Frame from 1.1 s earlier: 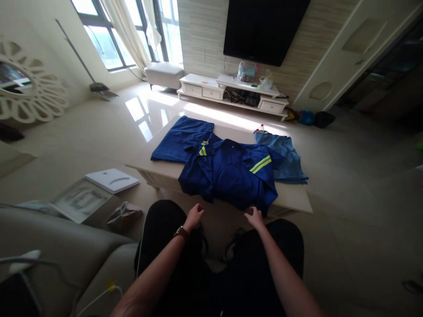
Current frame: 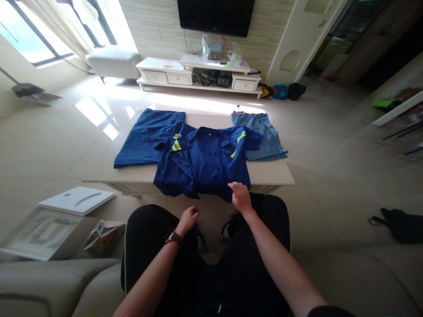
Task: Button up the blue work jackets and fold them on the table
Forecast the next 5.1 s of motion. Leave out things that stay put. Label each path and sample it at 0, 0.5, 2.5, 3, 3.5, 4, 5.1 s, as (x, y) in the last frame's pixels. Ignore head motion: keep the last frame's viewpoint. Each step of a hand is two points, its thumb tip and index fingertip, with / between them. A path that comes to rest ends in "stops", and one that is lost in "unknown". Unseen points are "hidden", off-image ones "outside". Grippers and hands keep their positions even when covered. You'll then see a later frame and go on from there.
left hand: (197, 213)/(199, 214) (197, 215)/(199, 215) (210, 131)/(208, 129) (194, 200)/(193, 201) (200, 201)/(196, 191) (197, 201)/(192, 187) (190, 199)/(194, 194)
right hand: (235, 194)/(227, 185) (222, 203)/(218, 191) (223, 199)/(221, 195) (220, 204)/(218, 201) (224, 211)/(219, 205) (222, 211)/(214, 198) (229, 196)/(232, 189)

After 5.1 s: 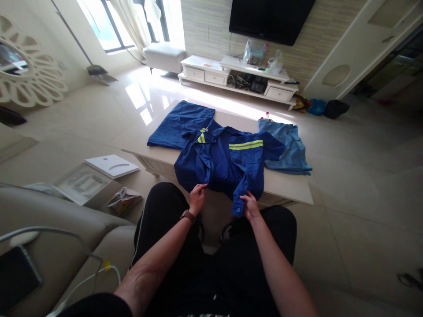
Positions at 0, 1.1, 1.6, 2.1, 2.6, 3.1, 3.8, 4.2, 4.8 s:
left hand: (203, 189)/(208, 185) (206, 194)/(208, 194) (200, 190)/(197, 190) (210, 193)/(205, 193) (219, 201)/(216, 199) stops
right hand: (241, 196)/(245, 190) (231, 207)/(227, 193) (233, 203)/(233, 195) (228, 198)/(233, 194) (226, 200)/(231, 194) (226, 204)/(226, 196) (229, 205)/(228, 191) (230, 201)/(230, 193) (230, 198)/(234, 190)

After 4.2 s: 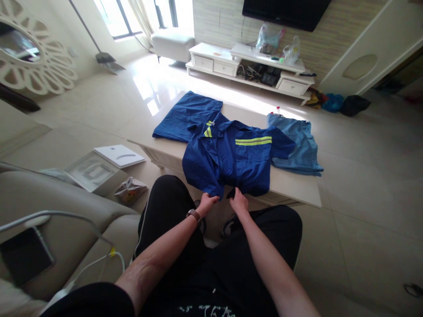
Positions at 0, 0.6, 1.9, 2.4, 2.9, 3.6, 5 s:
right hand: (233, 197)/(234, 189) (234, 195)/(238, 187) (226, 198)/(225, 196) (227, 195)/(226, 194) (226, 195)/(227, 194) (225, 197)/(225, 197) (224, 198)/(222, 196)

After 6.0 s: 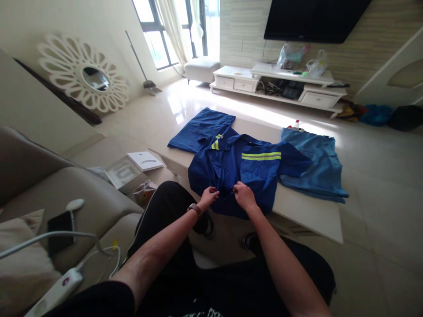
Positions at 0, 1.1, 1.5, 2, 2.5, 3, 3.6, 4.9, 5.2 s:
left hand: (219, 191)/(216, 190) (231, 188)/(231, 188) (229, 187)/(230, 191) (229, 185)/(229, 187) (225, 184)/(228, 182) (227, 183)/(225, 182) (227, 187)/(229, 187) (227, 185)/(229, 186) (230, 185)/(228, 185)
right hand: (236, 191)/(232, 193) (234, 187)/(232, 181) (235, 187)/(232, 182) (241, 187)/(237, 182) (237, 184)/(234, 185) (237, 186)/(234, 185) (233, 183)/(233, 182) (231, 184)/(228, 185) (232, 184)/(228, 186)

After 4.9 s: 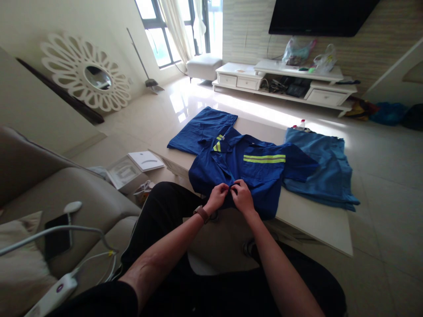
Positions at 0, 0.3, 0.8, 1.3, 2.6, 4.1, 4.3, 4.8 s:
left hand: (228, 190)/(230, 190) (232, 190)/(229, 189) (230, 188)/(228, 189) (232, 191)/(228, 185) (230, 196)/(231, 196) (233, 185)/(228, 184) (232, 185)/(230, 179) (233, 187)/(236, 187)
right hand: (233, 189)/(229, 190) (233, 189)/(229, 190) (232, 189)/(230, 191) (234, 187)/(234, 189) (251, 182)/(250, 178) (245, 196)/(241, 196) (248, 197)/(240, 194) (247, 192)/(241, 194)

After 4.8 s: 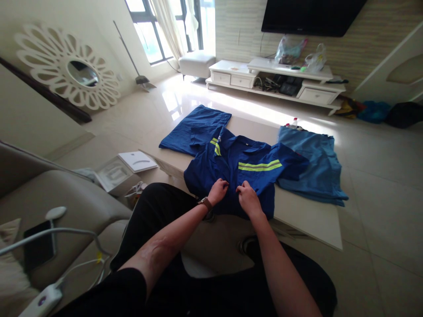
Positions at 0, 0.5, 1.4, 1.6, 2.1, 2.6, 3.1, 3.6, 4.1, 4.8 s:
left hand: (227, 187)/(230, 186) (233, 183)/(233, 183) (231, 193)/(229, 185) (232, 192)/(228, 187) (235, 190)/(229, 187) (232, 195)/(232, 193) (218, 176)/(217, 171) (226, 154)/(225, 156) (248, 180)/(250, 178) (246, 171)/(246, 172)
right hand: (241, 191)/(235, 193) (240, 185)/(233, 185) (236, 190)/(230, 186) (236, 190)/(230, 187) (239, 189)/(239, 186) (239, 193)/(235, 188) (236, 197)/(235, 190) (237, 195)/(237, 193) (239, 196)/(239, 193) (243, 194)/(243, 191)

